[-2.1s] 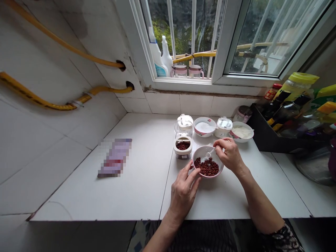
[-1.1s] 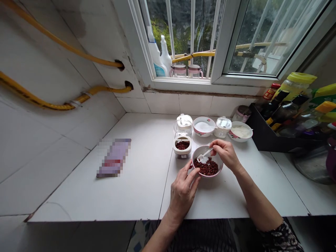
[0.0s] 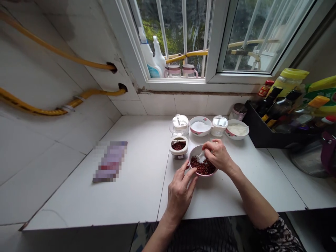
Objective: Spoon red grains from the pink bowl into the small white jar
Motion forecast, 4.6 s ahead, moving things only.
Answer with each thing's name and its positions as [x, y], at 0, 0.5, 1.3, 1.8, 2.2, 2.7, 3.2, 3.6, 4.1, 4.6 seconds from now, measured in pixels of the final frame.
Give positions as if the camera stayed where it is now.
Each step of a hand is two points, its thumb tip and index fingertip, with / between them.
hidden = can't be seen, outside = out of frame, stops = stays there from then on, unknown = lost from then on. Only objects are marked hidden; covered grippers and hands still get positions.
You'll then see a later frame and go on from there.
small white plastic spoon: [202, 155] [203, 154] [205, 155] [204, 155] [197, 142] [202, 146] [201, 154] [200, 153] [190, 140] [204, 149]
right hand: [206, 149]/[202, 152] [210, 147]/[205, 150] [211, 148]/[207, 150] [210, 148]/[207, 151] [207, 140]/[204, 140] [210, 143]/[205, 145] [206, 148]/[202, 151] [208, 146]/[205, 148] [201, 140]/[199, 140] [212, 143]/[207, 147]

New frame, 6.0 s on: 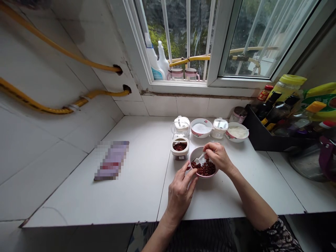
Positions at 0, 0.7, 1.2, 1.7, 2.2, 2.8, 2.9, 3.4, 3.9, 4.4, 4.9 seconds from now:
small white plastic spoon: [201, 157] [199, 146] [196, 144] [201, 158] [203, 155] [190, 142] [187, 146] [204, 154] stops
right hand: [207, 151]/[204, 154] [207, 142]/[205, 143] [206, 145]/[200, 146] [206, 151]/[202, 155] [210, 149]/[206, 153] [202, 144]/[197, 143] [198, 150]/[191, 151] [208, 149]/[204, 152] stops

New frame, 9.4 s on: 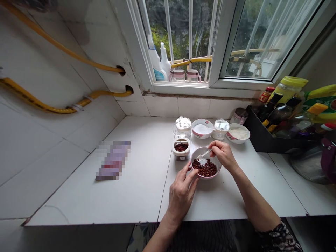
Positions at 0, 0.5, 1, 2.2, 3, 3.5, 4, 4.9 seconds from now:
small white plastic spoon: [204, 155] [189, 147] [204, 156] [190, 144] [205, 156] [205, 156] [205, 156] [194, 146]
right hand: [212, 148]/[208, 150] [200, 150]/[193, 151] [208, 150]/[205, 153] [202, 148]/[197, 146] [211, 150]/[207, 154] [213, 150]/[209, 152] [212, 150]/[208, 151] [205, 149]/[198, 149]

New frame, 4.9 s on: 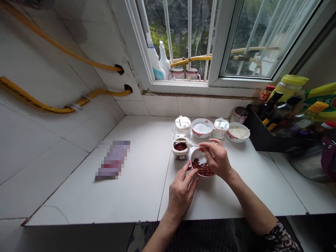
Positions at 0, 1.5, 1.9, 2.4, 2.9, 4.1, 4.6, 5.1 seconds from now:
small white plastic spoon: [193, 145] [200, 157] [202, 156] [201, 157] [202, 158] [189, 145] [204, 157] [205, 156]
right hand: [205, 149]/[198, 148] [208, 152]/[203, 154] [209, 151]/[205, 153] [210, 150]/[206, 151] [208, 153]/[204, 156] [203, 150]/[195, 150] [208, 151]/[205, 156] [212, 149]/[208, 151]

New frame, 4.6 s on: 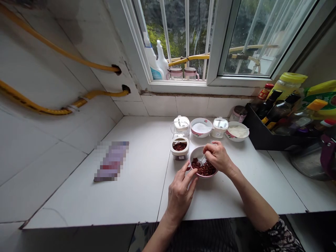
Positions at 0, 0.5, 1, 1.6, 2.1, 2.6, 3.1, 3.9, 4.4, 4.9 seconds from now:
small white plastic spoon: [203, 157] [204, 155] [203, 154] [202, 154] [197, 143] [194, 143] [202, 156] [203, 155] [202, 150] [186, 148]
right hand: [207, 151]/[204, 155] [211, 149]/[207, 151] [210, 148]/[206, 151] [209, 148]/[206, 151] [207, 142]/[204, 142] [207, 147]/[200, 145] [207, 151]/[203, 154] [210, 149]/[205, 152] [210, 144]/[207, 145] [196, 153]/[189, 154]

